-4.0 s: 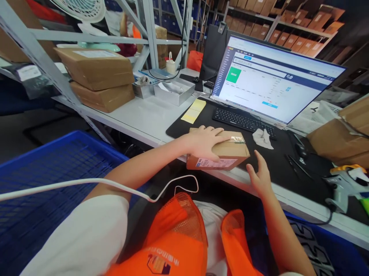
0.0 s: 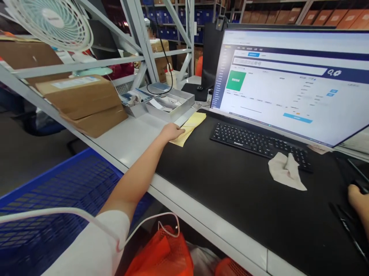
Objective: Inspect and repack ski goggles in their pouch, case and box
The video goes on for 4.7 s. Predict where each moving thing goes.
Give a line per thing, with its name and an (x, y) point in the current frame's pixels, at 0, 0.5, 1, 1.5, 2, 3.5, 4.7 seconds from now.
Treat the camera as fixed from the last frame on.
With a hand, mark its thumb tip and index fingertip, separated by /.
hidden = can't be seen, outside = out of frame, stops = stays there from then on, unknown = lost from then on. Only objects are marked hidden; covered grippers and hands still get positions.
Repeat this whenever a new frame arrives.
black computer mouse: outside outside (365, 187) outside outside (362, 187) (359, 187)
left hand: (184, 130)/(180, 136) (187, 136)/(182, 129) (186, 136)/(179, 130) unknown

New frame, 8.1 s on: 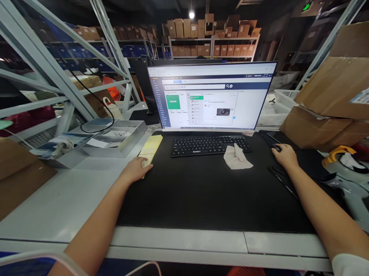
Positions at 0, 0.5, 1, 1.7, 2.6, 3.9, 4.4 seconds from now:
left hand: (152, 164)/(147, 160) (152, 164)/(147, 160) (152, 164)/(146, 160) (152, 164)/(147, 160) (152, 164)/(147, 160) (144, 159)/(144, 163) (148, 160)/(146, 162)

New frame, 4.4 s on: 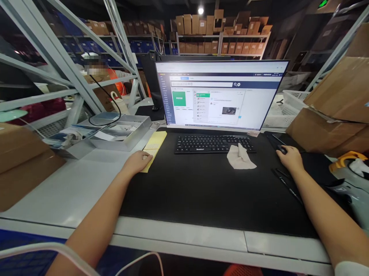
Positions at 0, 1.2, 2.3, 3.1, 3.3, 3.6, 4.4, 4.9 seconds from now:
left hand: (151, 155)/(150, 157) (153, 156)/(151, 158) (153, 154)/(152, 154) (199, 153)/(193, 147) stops

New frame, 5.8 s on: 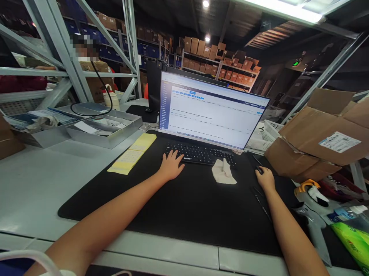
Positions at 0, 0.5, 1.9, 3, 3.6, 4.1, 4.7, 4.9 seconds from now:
left hand: (183, 164)/(183, 155) (183, 164)/(182, 154) (181, 164)/(181, 156) (130, 158)/(127, 163) (137, 161)/(130, 154) (130, 155)/(128, 156) (139, 161)/(132, 154) (135, 159)/(131, 158)

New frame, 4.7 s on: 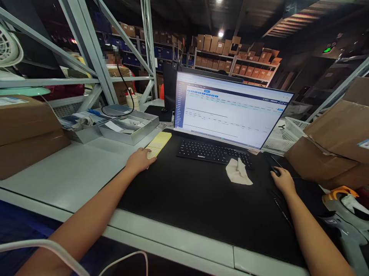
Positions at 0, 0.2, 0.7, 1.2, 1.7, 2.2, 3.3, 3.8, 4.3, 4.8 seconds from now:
left hand: (156, 157)/(150, 151) (154, 155)/(150, 154) (150, 152)/(148, 153) (153, 158)/(147, 151) (150, 152)/(146, 158) (151, 167)/(148, 158) (150, 165)/(147, 160) (145, 168)/(147, 162) (150, 162)/(146, 162) (152, 161)/(146, 165)

